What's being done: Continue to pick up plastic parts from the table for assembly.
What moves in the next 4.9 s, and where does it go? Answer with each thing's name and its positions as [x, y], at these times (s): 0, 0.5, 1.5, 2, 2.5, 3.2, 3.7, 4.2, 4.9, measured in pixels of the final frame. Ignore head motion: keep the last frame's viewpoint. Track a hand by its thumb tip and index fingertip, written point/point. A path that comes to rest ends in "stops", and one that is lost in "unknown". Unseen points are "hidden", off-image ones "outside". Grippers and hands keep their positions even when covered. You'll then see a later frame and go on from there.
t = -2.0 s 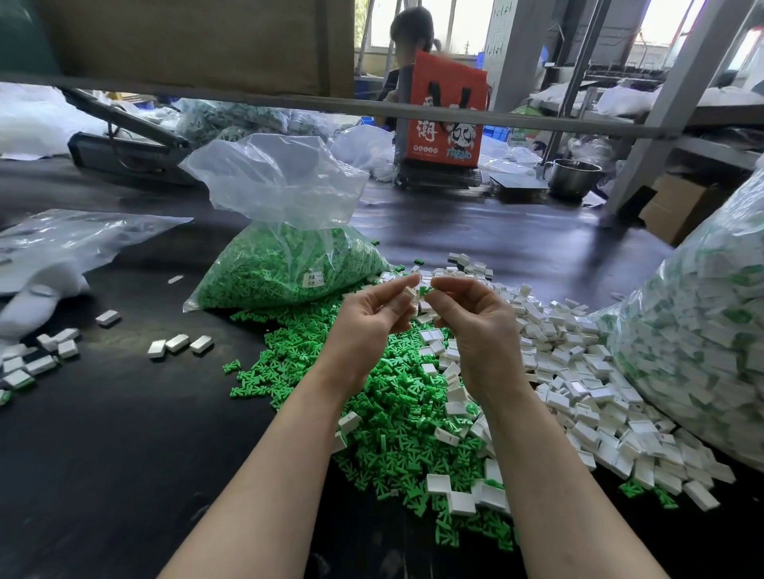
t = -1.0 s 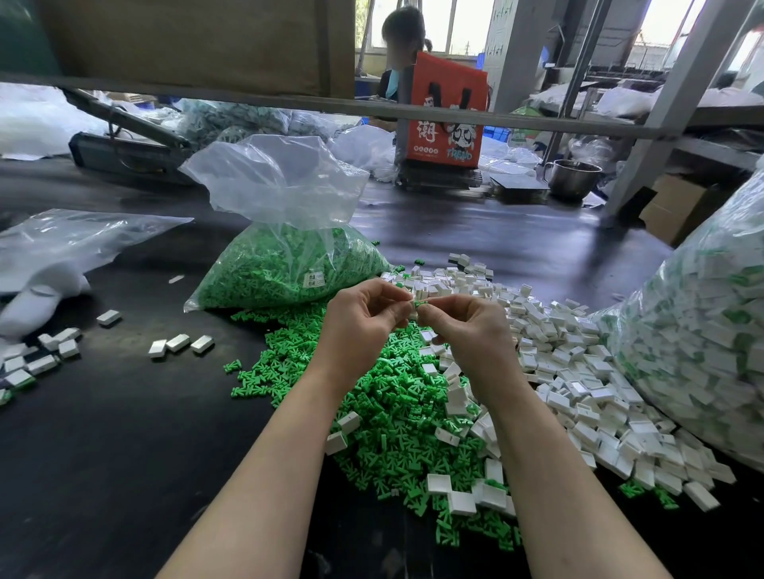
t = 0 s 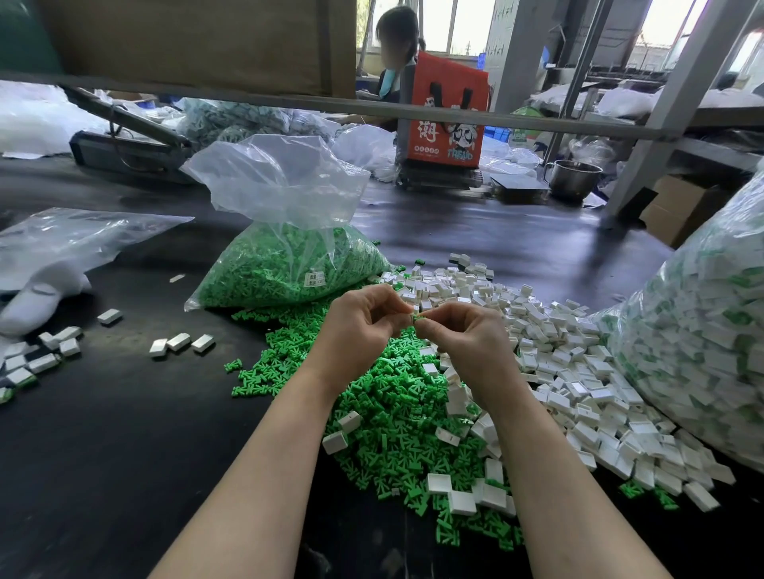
right hand: [413, 324]/[416, 325] [413, 326]/[416, 328] [419, 310]/[426, 301] [415, 314]/[422, 305] [413, 320]/[416, 317] [410, 330]/[413, 329] [410, 333]/[412, 330] [411, 333]/[411, 328] [417, 311]/[414, 315]

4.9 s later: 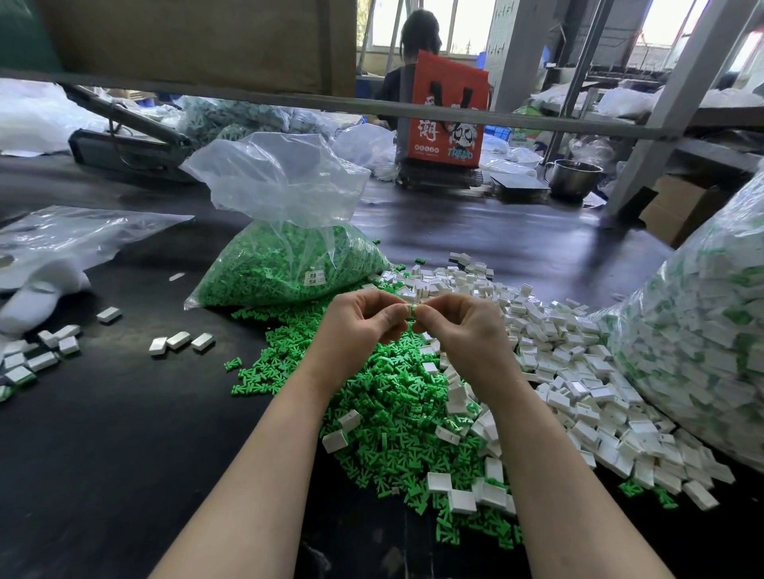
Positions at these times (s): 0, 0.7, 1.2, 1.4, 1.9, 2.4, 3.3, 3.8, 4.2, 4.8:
white plastic housing: [408, 308] [410, 319] [409, 317] [408, 317] [405, 319] [388, 308] [394, 300] [398, 299] [398, 298] [407, 306]
left hand: [403, 310]/[406, 312] [406, 322]/[414, 313] [405, 321]/[412, 312] [406, 319]/[413, 310] [399, 322]/[404, 315] [386, 309]/[388, 305] [391, 299]/[394, 295] [396, 303]/[400, 295] [396, 299]/[401, 293] [404, 309]/[404, 308]
right hand: [417, 310]/[414, 314] [414, 323]/[414, 328] [413, 323]/[411, 324] [413, 322]/[411, 323] [413, 327]/[413, 328] [405, 416]/[391, 412] [411, 314]/[412, 302] [416, 307]/[412, 292] [406, 312]/[407, 301] [426, 301]/[427, 295]

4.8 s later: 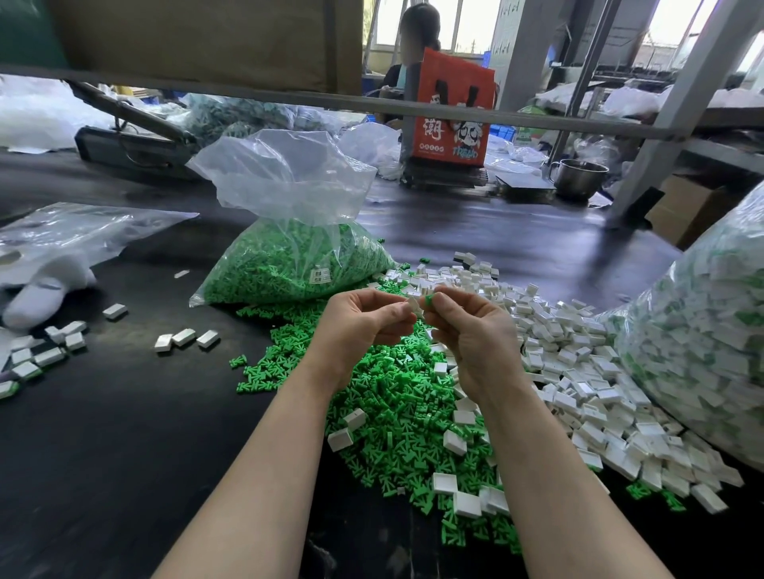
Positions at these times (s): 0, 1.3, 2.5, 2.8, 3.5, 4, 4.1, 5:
green plastic clip: [429, 298] [415, 311] [414, 310] [417, 309] [416, 314] [429, 303] [431, 303] [414, 307]
left hand: [410, 308]/[410, 307] [407, 315]/[415, 309] [408, 315]/[411, 307] [410, 310]/[416, 301] [410, 316]/[418, 302] [415, 308]/[419, 291] stops
right hand: [432, 300]/[434, 293] [416, 312]/[419, 317] [414, 312]/[415, 314] [422, 307]/[421, 312] [416, 313]/[417, 321] [433, 299]/[433, 303] [436, 304]/[435, 298] [418, 307]/[421, 304]

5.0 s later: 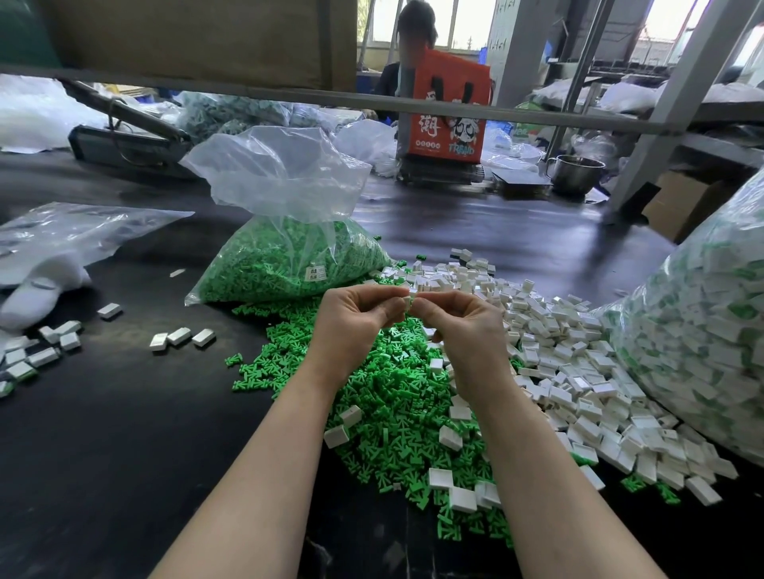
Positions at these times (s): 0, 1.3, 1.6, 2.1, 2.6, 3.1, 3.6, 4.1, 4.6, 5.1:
white plastic housing: [407, 298] [409, 315] [410, 317] [410, 305] [412, 297] [421, 300] [419, 296] [420, 298] [421, 306] hidden
left hand: [406, 303]/[413, 291] [405, 320]/[412, 308] [404, 326]/[413, 312] [402, 310]/[410, 299] [413, 305]/[415, 293] [418, 304]/[425, 298] [418, 306]/[424, 311] [421, 308]/[431, 316] [420, 309]/[432, 311] [421, 312]/[430, 320]
right hand: [413, 303]/[416, 300] [408, 324]/[409, 324] [407, 326]/[407, 325] [408, 313]/[410, 312] [438, 276]/[411, 315] [428, 280]/[407, 329] [416, 288]/[394, 330] [421, 294]/[399, 336] [430, 285]/[396, 346] [420, 295]/[403, 337]

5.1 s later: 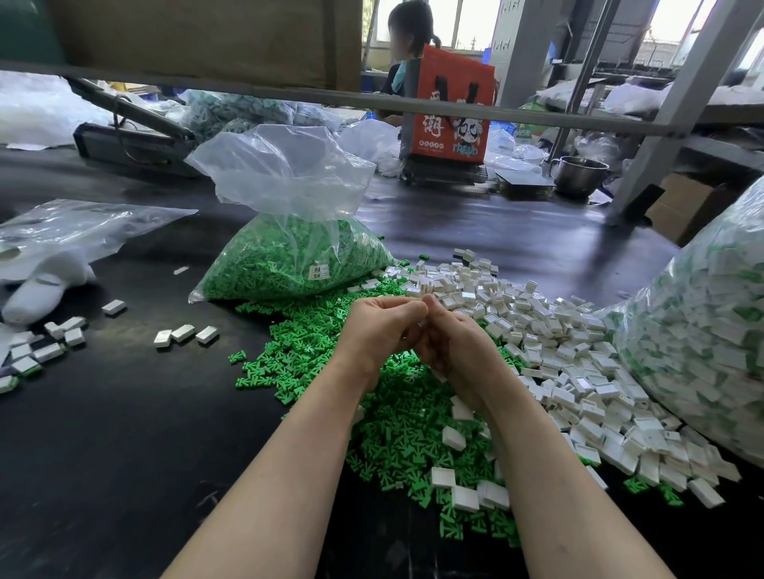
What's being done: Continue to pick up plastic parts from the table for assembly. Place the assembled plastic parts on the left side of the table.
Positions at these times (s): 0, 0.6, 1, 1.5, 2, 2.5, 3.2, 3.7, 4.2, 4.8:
white plastic housing: hidden hidden hidden hidden [428, 302] [373, 287] [276, 315] [216, 333] stops
green plastic clip: hidden hidden hidden hidden [427, 304] [377, 283] [280, 317] [220, 338] stops
left hand: [425, 312]/[433, 319] [426, 310]/[430, 319] [427, 309]/[434, 321] [427, 312]/[436, 323] [424, 312]/[434, 306] [379, 293]/[374, 287] [213, 334]/[214, 311] [362, 292]/[368, 289] [410, 334]/[416, 322] [411, 341]/[421, 324]
right hand: [424, 295]/[406, 336] [422, 297]/[408, 336] [421, 299]/[410, 336] [419, 299]/[409, 336] [437, 292]/[406, 329] [420, 307]/[412, 334] [480, 315]/[479, 325] [436, 330]/[452, 334] [434, 337]/[440, 335] [431, 343]/[437, 345]

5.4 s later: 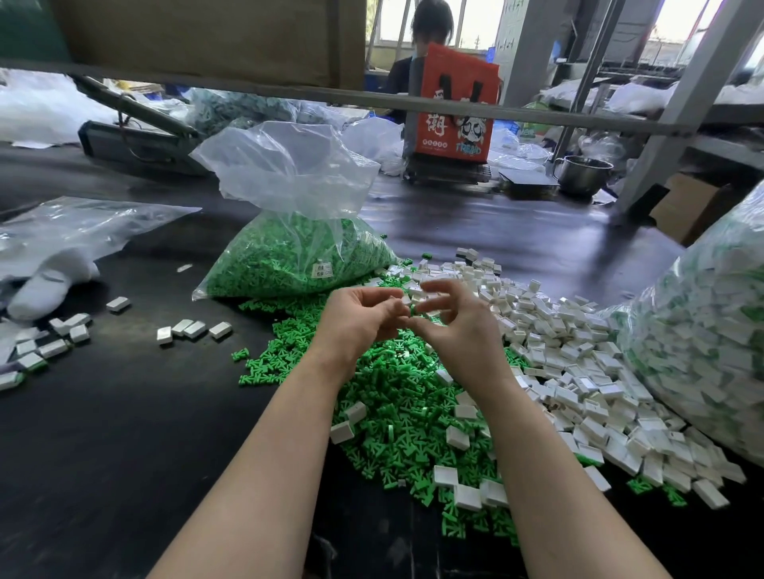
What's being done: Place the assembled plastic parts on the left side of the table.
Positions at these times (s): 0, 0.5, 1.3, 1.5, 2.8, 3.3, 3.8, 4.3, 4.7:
white plastic housing: [402, 310] [395, 289] [411, 286] [413, 287] [417, 304] [417, 309] [415, 311] [413, 311] [415, 305]
green plastic clip: hidden hidden [430, 288] [435, 287] [421, 304] [421, 311] [418, 313] [415, 315] [420, 306]
left hand: [401, 304]/[406, 298] [404, 299]/[389, 288] [408, 292]/[410, 275] [411, 296]/[410, 284] [414, 309]/[415, 301] [413, 317]/[415, 308] [409, 318]/[414, 309] [405, 318]/[410, 310] [412, 314]/[414, 301]
right hand: [405, 319]/[416, 288] [408, 340]/[413, 340] [430, 295]/[432, 288] [433, 296]/[434, 279] [421, 304]/[422, 307] [420, 313]/[420, 316] [418, 315]/[418, 317] [415, 319]/[416, 318] [418, 313]/[417, 314]

